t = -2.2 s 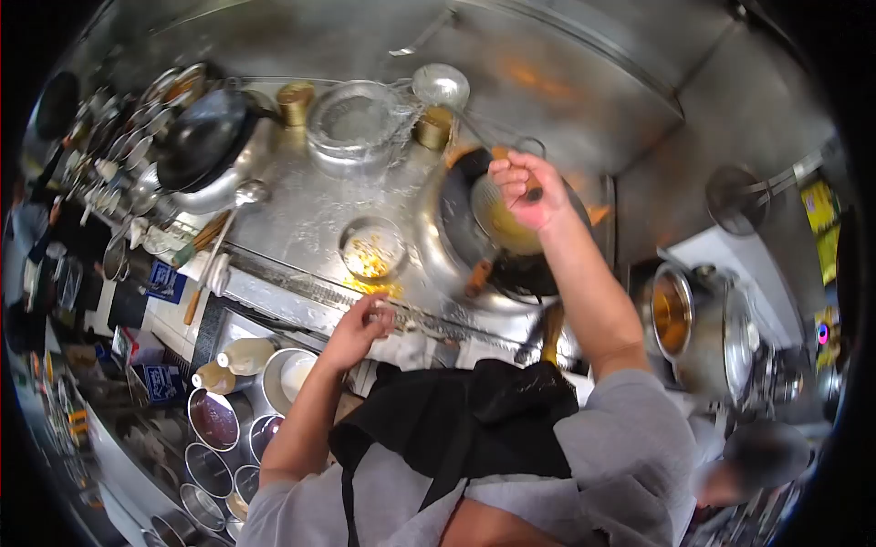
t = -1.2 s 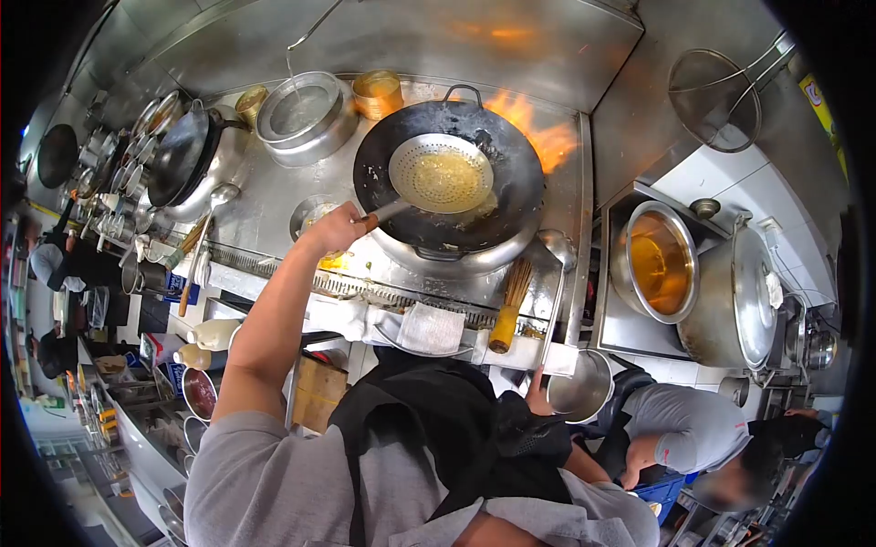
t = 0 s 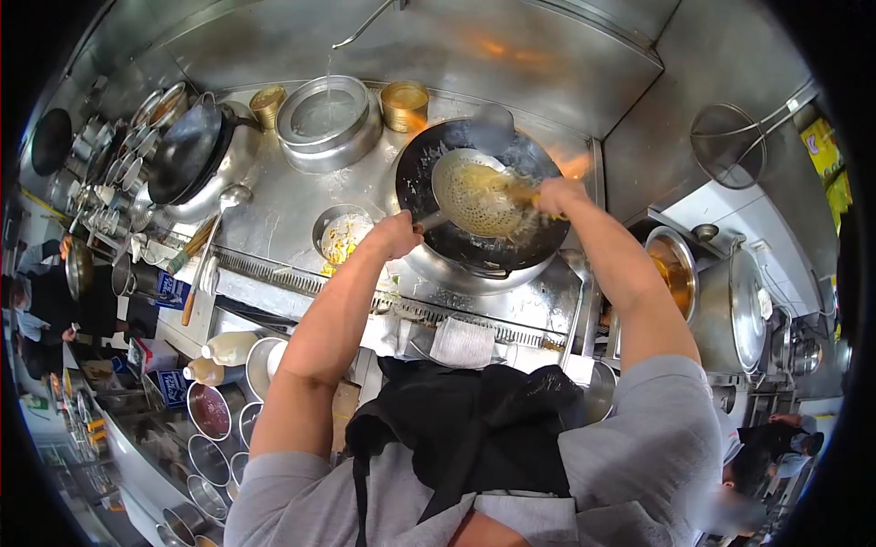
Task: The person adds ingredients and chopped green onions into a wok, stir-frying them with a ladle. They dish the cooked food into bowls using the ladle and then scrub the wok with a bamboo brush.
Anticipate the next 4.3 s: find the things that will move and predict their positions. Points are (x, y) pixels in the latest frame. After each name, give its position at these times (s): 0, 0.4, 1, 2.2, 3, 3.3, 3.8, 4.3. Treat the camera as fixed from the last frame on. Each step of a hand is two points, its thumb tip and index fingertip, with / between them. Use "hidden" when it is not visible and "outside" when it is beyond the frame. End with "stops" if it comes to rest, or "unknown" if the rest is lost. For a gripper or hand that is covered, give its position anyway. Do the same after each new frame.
perforated steel skimmer with wooden handle: (476, 193) (479, 197) (481, 200) (352, 236) stops
bamboo wok brush with yellow handle: (517, 190) (508, 190) (481, 187) (441, 211) (474, 245) (577, 200) (443, 168) (442, 171)
small white folded cloth: (383, 332) (383, 332) (383, 332) (383, 332) (447, 301) (477, 268) (410, 226) (410, 224)
left hand: (419, 230)/(406, 224) (421, 234)/(405, 227) (425, 232)/(410, 239) (357, 330)/(336, 307) (440, 282)/(446, 284) (481, 256)/(481, 261) (422, 229)/(395, 223) (422, 224)/(396, 221)
right hand: (530, 208)/(533, 202) (535, 212)/(534, 196) (499, 206)/(493, 190) (460, 217)/(461, 206) (498, 245)/(496, 231) (589, 215)/(588, 198) (460, 190)/(462, 179) (457, 194)/(460, 187)

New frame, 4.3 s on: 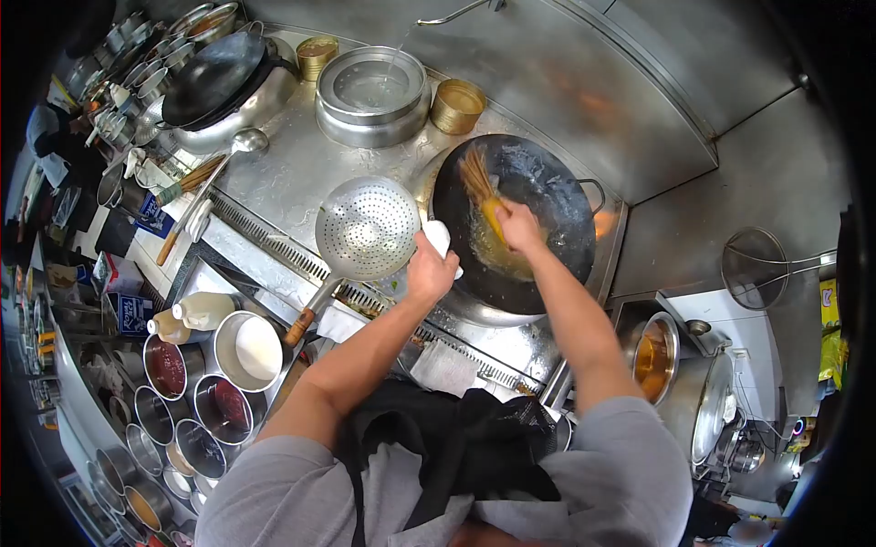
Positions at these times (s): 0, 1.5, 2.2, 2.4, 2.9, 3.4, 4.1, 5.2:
long steel ladle with wooden handle: (576, 324) (576, 324) (576, 324) (577, 328) (579, 337) (592, 260) (503, 239) (503, 223)
bamboo wok brush with yellow handle: (485, 196) (563, 244) (558, 338) (590, 352) (596, 400) (659, 365) (542, 265) (553, 220)
small white folded cloth: (439, 243) (434, 244) (367, 331) (368, 338) stops
left hand: (451, 247)/(425, 234) (443, 251)/(428, 230) (377, 340)/(373, 305) (455, 392)/(465, 373) (529, 446)/(524, 436) (408, 379)/(443, 343) (408, 214)/(429, 186) (635, 109)/(622, 97)
right hand: (494, 225)/(497, 218) (567, 260)/(570, 247) (568, 359)/(574, 344) (599, 376)/(595, 360) (606, 424)/(604, 407) (655, 392)/(658, 369) (550, 303)/(562, 269) (561, 246)/(557, 236)

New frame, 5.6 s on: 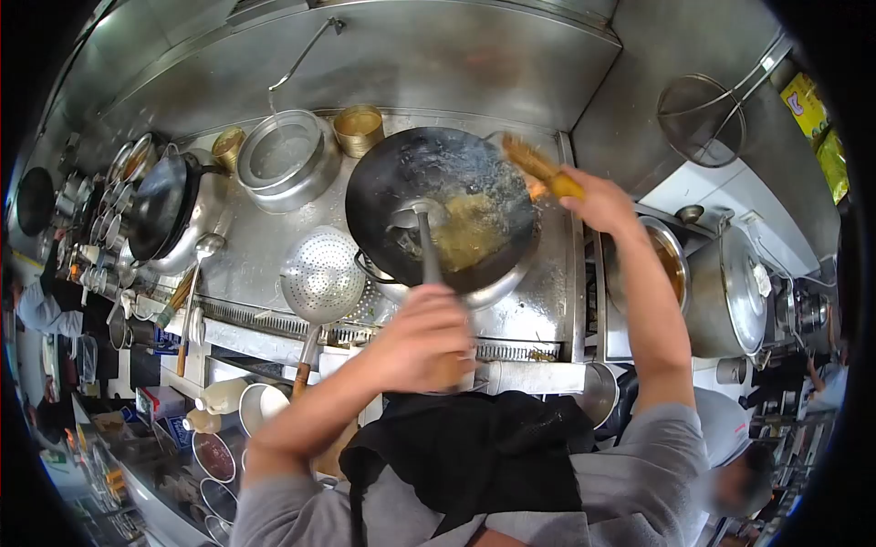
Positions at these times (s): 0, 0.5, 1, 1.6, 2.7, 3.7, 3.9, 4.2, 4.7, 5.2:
long steel ladle with wooden handle: (418, 219) (427, 235) (425, 231) (457, 241) (454, 153) (420, 98) (451, 116) (571, 329) (558, 290) (551, 287)
bamboo wok brush with yellow handle: (543, 170) (482, 201) (460, 196) (503, 177) (558, 190) (488, 224) (531, 290) (635, 344) (602, 403) (475, 278)
left hand: (459, 335)/(448, 328) (324, 331)/(321, 307) (350, 349)/(344, 320) (319, 340)/(312, 324) (305, 266)/(294, 263) (344, 281)/(336, 289) (344, 360)/(343, 357) (472, 439)/(484, 408) (549, 411)/(548, 390) (367, 366)/(346, 336)
right hand: (562, 199)/(562, 164) (513, 237)/(498, 191) (503, 241)/(487, 195) (530, 219)/(527, 172) (594, 211)/(584, 165) (507, 278)/(520, 227) (543, 333)/(558, 291) (622, 379)/(643, 346) (600, 438)/(613, 408) (502, 307)/(500, 272)

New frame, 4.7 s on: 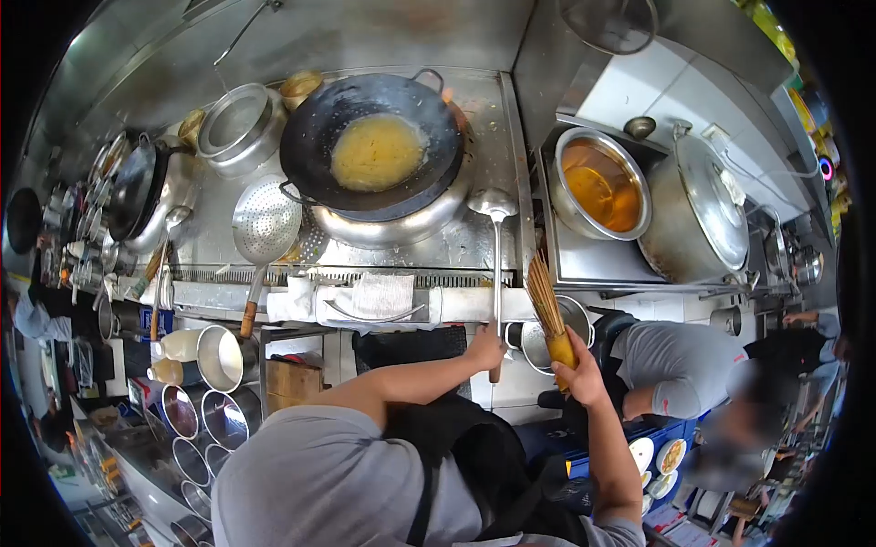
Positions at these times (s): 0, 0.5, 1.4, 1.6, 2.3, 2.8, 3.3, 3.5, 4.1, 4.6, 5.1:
bamboo wok brush with yellow handle: (552, 319) (377, 178) (322, 173) (375, 156) (351, 113) (383, 119) (324, 168) (361, 172) (329, 134) (345, 133) (412, 110)
small white folded cloth: (292, 301) (287, 296) (286, 190) stops
left hand: (499, 338)/(496, 315) (306, 298)/(286, 271) (296, 187)/(277, 189) (295, 183)/(276, 185) (297, 185)/(281, 187) stops
right hand: (554, 361)/(567, 325) (401, 199)/(401, 169) (336, 169)/(343, 161) (378, 153)/(390, 147) (362, 126)/(376, 123) (389, 129)/(399, 121) (338, 170)/(347, 158) (362, 163)/(373, 157) (337, 146)/(348, 140) (352, 137)/(364, 129) (413, 115)/(428, 116)

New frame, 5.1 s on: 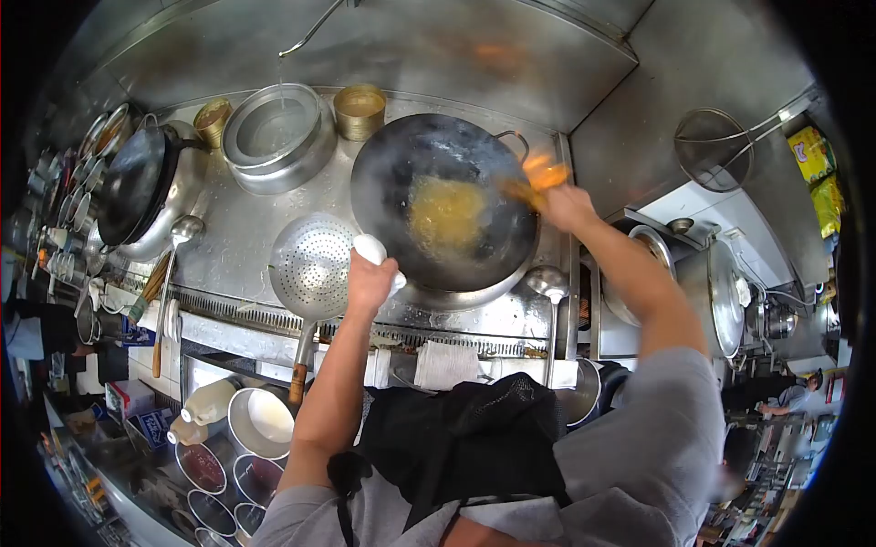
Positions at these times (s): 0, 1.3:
bamboo wok brush with yellow handle: (524, 194) (573, 288)
black two-handled wok: (445, 202) (441, 225)
small white folded cloth: (375, 256) (341, 266)
left hand: (388, 258)/(367, 245) (358, 271)/(348, 253)
right hand: (528, 203)/(536, 203) (585, 305)/(581, 294)

